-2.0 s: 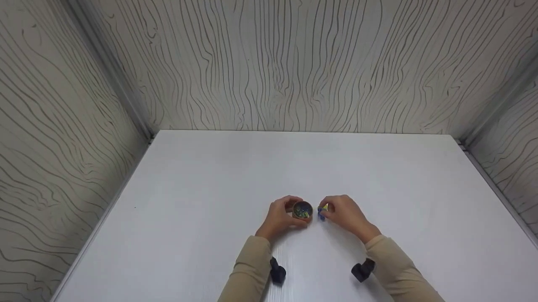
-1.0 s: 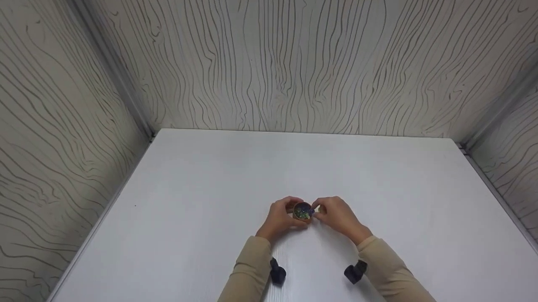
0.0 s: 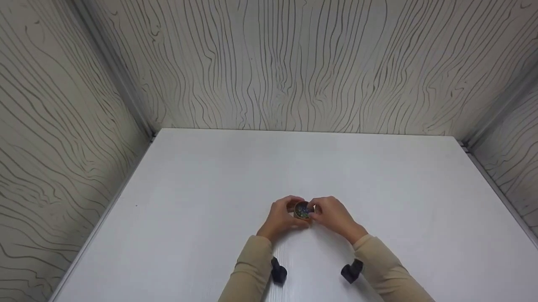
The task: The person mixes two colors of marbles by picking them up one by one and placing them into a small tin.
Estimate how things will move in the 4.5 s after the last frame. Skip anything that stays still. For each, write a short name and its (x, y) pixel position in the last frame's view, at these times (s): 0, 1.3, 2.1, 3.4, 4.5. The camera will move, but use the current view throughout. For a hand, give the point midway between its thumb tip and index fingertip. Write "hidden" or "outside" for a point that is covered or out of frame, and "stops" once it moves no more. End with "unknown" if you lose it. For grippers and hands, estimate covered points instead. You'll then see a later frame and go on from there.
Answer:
right hand: (316, 219) (320, 221) (325, 224) (330, 227) (331, 226)

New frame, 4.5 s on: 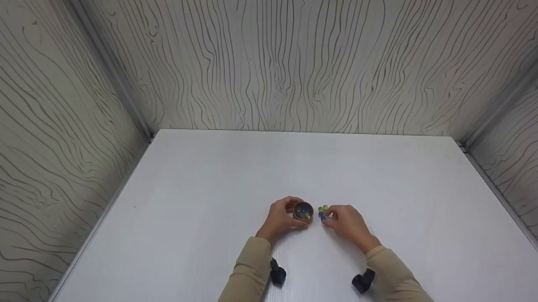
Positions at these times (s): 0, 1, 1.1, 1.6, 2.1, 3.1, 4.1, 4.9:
blue glass marble: (324, 218) (323, 218) (323, 218) (323, 217) (322, 215) (319, 211) (311, 211) (309, 210)
right hand: (330, 226) (331, 227) (332, 227) (331, 227) (329, 225) (326, 220) (320, 218) (316, 218)

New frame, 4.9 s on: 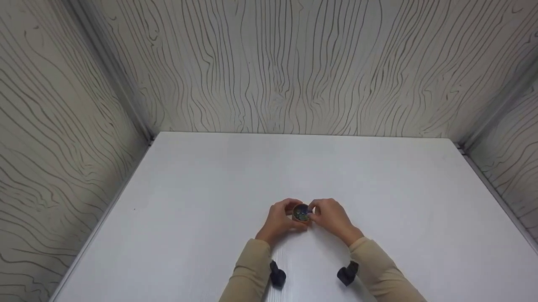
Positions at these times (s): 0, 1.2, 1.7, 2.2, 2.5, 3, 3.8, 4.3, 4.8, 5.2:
right hand: (315, 220) (317, 220) (320, 219) (328, 219) (332, 218) (336, 217) (335, 215) stops

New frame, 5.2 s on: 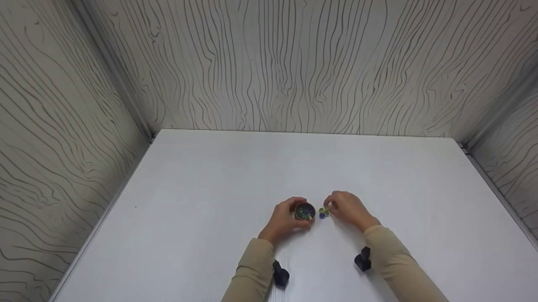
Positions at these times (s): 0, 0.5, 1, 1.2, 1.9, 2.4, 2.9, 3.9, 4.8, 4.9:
yellow-green glass marble: (326, 208) (327, 207) (327, 206) (326, 206) (323, 207) (319, 209) (316, 211) (312, 211) hidden hidden
right hand: (335, 214) (334, 214) (335, 212) (334, 212) (330, 214) (326, 216) (324, 217) stops

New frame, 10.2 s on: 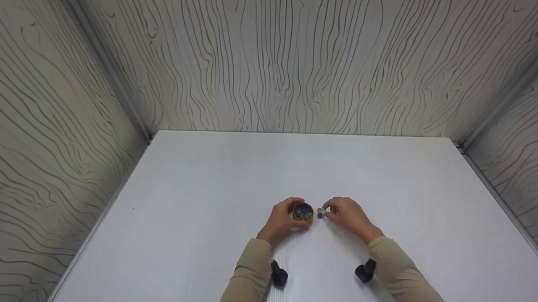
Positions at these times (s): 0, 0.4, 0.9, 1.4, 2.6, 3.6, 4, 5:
green glass marble: (324, 211) (320, 211) (317, 213) (314, 212) (311, 213) hidden hidden hidden
right hand: (331, 218) (328, 218) (324, 219) (322, 220) (318, 222) (320, 223) (323, 225) (329, 225)

